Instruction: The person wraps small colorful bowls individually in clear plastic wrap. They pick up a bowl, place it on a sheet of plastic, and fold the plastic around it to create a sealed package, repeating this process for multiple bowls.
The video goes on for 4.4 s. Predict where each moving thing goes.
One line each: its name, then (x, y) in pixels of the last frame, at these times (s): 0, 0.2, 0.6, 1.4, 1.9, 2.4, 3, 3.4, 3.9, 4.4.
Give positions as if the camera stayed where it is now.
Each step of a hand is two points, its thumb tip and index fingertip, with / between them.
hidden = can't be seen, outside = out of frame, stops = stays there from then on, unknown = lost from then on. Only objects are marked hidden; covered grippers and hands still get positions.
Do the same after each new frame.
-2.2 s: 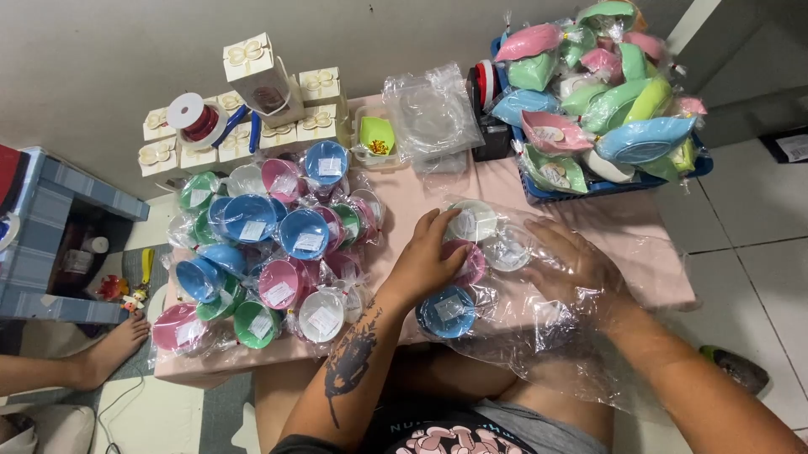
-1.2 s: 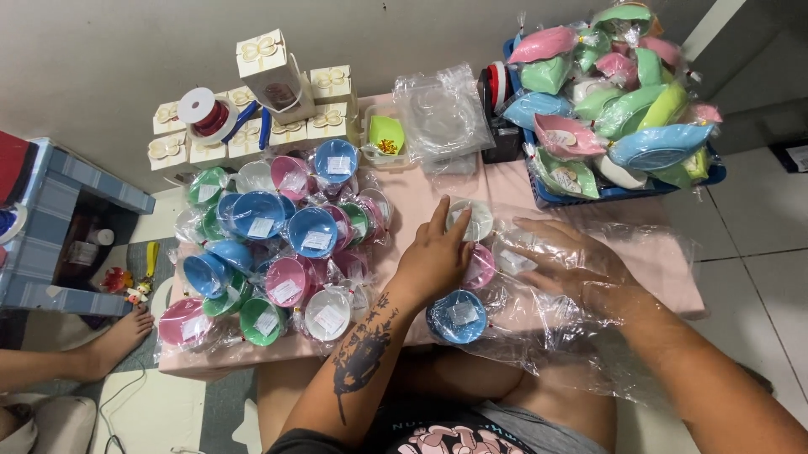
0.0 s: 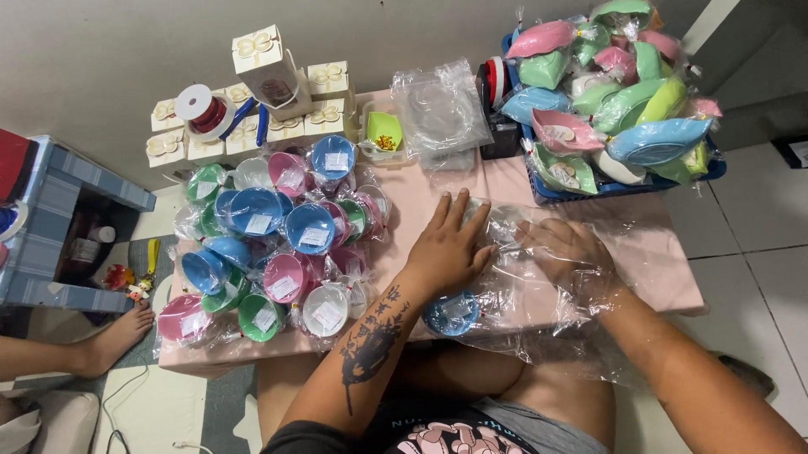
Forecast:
large clear plastic bag: (549, 293) (549, 294) (545, 293) (542, 277) (542, 277) (542, 277) (542, 277) (542, 277) (542, 282) (538, 283)
small wrapped white bowl: (324, 310) (324, 310) (324, 310) (324, 310) (320, 313) (331, 322) (604, 321) (673, 301) (554, 274) (515, 278)
left hand: (495, 250)/(486, 206) (494, 248)/(488, 208) (491, 247)/(487, 206) (364, 420)/(380, 410) (313, 365)/(308, 341) (312, 355)/(311, 336) (398, 384)/(410, 376) (429, 350)/(439, 329) (430, 347)/(440, 319) (457, 309)/(451, 264)
right hand: (532, 251)/(522, 240) (523, 264)/(519, 253) (581, 291)/(537, 263) (628, 344)/(606, 327) (351, 321)/(334, 317) (354, 341)/(351, 337) (633, 355)/(628, 353) (681, 332)/(679, 326) (589, 300)/(583, 285) (562, 321)/(539, 267)

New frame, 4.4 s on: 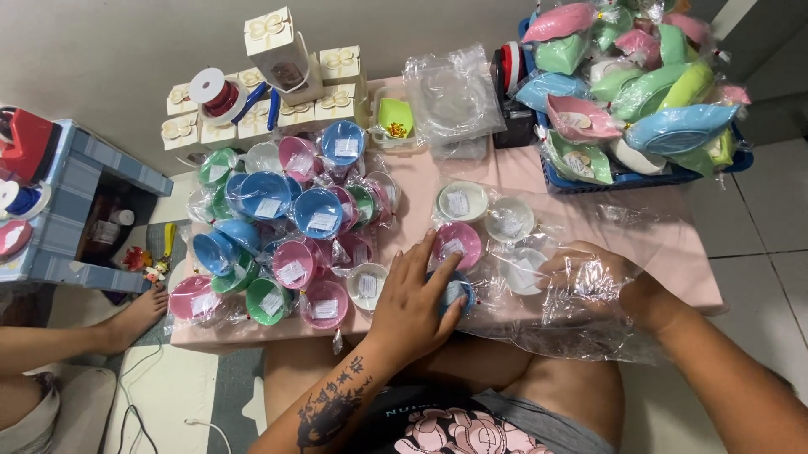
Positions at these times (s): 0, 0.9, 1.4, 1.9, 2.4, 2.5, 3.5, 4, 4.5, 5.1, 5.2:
left hand: (464, 298)/(459, 253) (458, 295)/(446, 249) (463, 301)/(448, 250) (465, 301)/(448, 249) (463, 301)/(448, 249) (464, 301)/(448, 249) (462, 297)/(445, 249) (463, 297)/(458, 249) (463, 297)/(459, 248) (477, 268)/(467, 223) (486, 250)/(474, 203)
right hand: (573, 314)/(551, 259) (536, 281)/(530, 241) (501, 274)/(494, 262) (506, 268)/(496, 258) (506, 277)/(491, 263) (501, 278)/(485, 259) (493, 293)/(487, 274) (504, 258)/(500, 247) (511, 221)/(507, 199) (504, 229)/(499, 213) (512, 229)/(505, 215)

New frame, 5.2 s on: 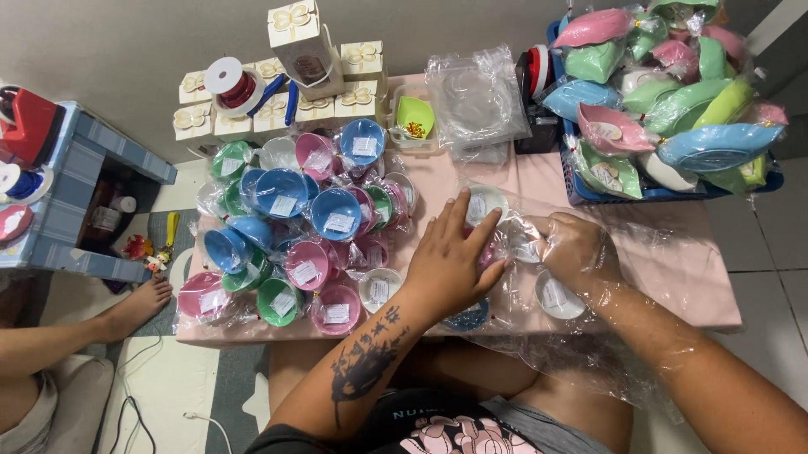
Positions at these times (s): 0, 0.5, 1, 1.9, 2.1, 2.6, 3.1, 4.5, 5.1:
large clear plastic bag: (566, 290) (568, 287) (569, 289) (566, 292) (564, 292) (562, 294) (561, 292) (575, 301) (547, 297)
small wrapped white bowl: (561, 294) (561, 294) (554, 284) (559, 274) (554, 277) (531, 277) (524, 280) stops
left hand: (506, 261)/(495, 211) (507, 259)/(496, 212) (506, 259)/(499, 213) (494, 281)/(493, 231) (489, 289)/(487, 242) (489, 290)/(488, 245) (490, 291)/(488, 245) (470, 316)/(479, 282) (392, 387)/(407, 382)
right hand: (525, 237)/(519, 222) (543, 230)/(554, 217) (540, 253)/(545, 205) (593, 300)/(589, 259) (580, 307)/(567, 277) (542, 301)/(534, 259) (537, 309)/(522, 296) (699, 317)/(693, 304) (426, 336)/(416, 325)

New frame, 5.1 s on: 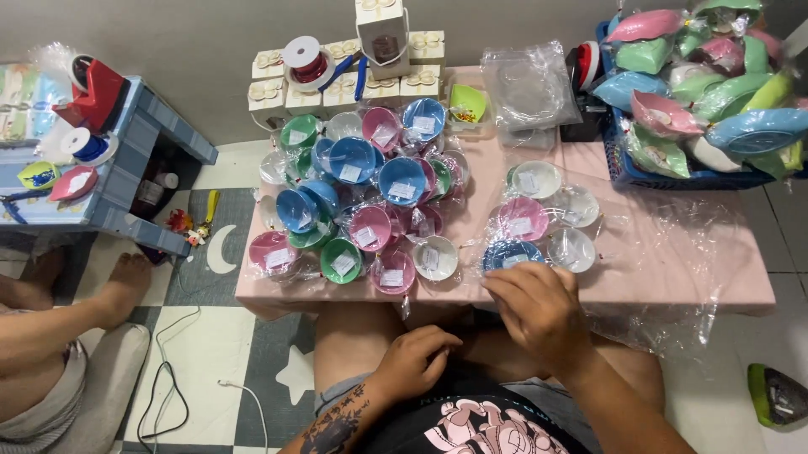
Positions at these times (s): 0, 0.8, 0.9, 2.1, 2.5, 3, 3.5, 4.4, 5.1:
large clear plastic bag: (612, 255) (612, 255) (612, 255) (629, 265) (610, 261) (618, 266) (614, 268) (619, 263) (607, 265)
small wrapped cream bowl: (434, 259) (447, 265) (459, 266) (642, 308) (593, 302) (574, 291) (556, 290) stops
left hand: (445, 349)/(459, 345) (446, 352)/(465, 348) (457, 354)/(474, 351) (527, 290)/(512, 235) (525, 288)/(512, 237) (531, 297)/(513, 232) (531, 296)/(517, 228) (521, 290)/(509, 218) (489, 253)/(512, 225)
right hand: (491, 293)/(484, 280) (482, 260)/(471, 253) (497, 263)/(487, 259) (682, 321)/(668, 300) (636, 306)/(614, 297) (595, 313)/(597, 290) (580, 310)/(575, 295) (556, 282)/(538, 253) (539, 282)/(517, 263)

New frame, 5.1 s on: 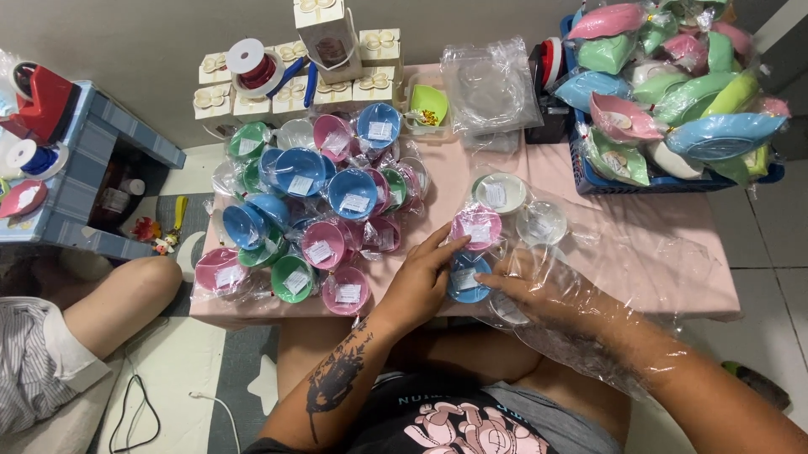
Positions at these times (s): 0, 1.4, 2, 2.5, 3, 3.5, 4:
small wrapped white bowl: (551, 268) (551, 268) (551, 268) (551, 268) (549, 262) (535, 267) (526, 266)
left hand: (444, 267)/(468, 237) (509, 229)/(502, 192) (506, 229)/(507, 194) (506, 232)/(520, 198) stops
right hand: (500, 293)/(476, 274) (584, 285)/(555, 205) (531, 234)/(524, 223) (565, 265)/(573, 230) (563, 264)/(564, 232) (560, 258)/(561, 244) (544, 234)/(555, 225)

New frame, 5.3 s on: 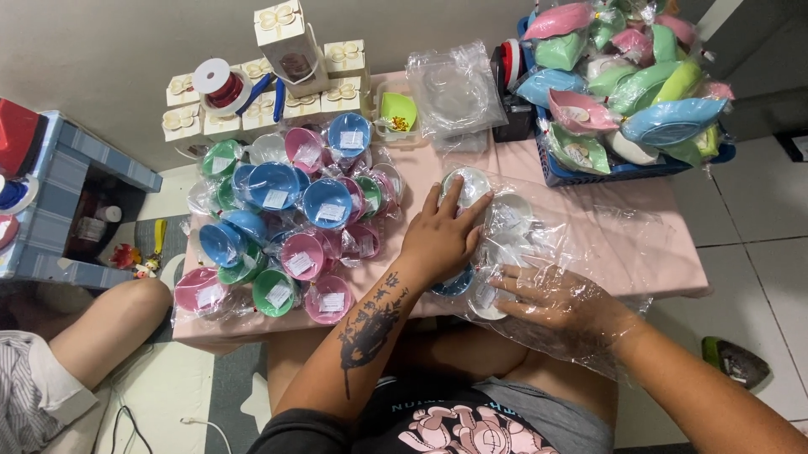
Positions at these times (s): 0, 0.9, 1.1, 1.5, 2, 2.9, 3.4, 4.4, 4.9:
left hand: (479, 228)/(489, 194) (489, 237)/(491, 196) (486, 237)/(492, 195) (485, 237)/(492, 196) (484, 237)/(493, 197) (485, 240)/(469, 174) (482, 224)/(458, 178) (332, 398)/(318, 439) (328, 396)/(310, 437)
right hand: (513, 321)/(495, 307) (523, 286)/(502, 251) (550, 279)/(529, 240) (539, 265)/(516, 218) (552, 208)/(529, 196) (576, 261)/(554, 226) (592, 268)/(577, 234) (427, 383)/(415, 370) (344, 327)/(338, 314)

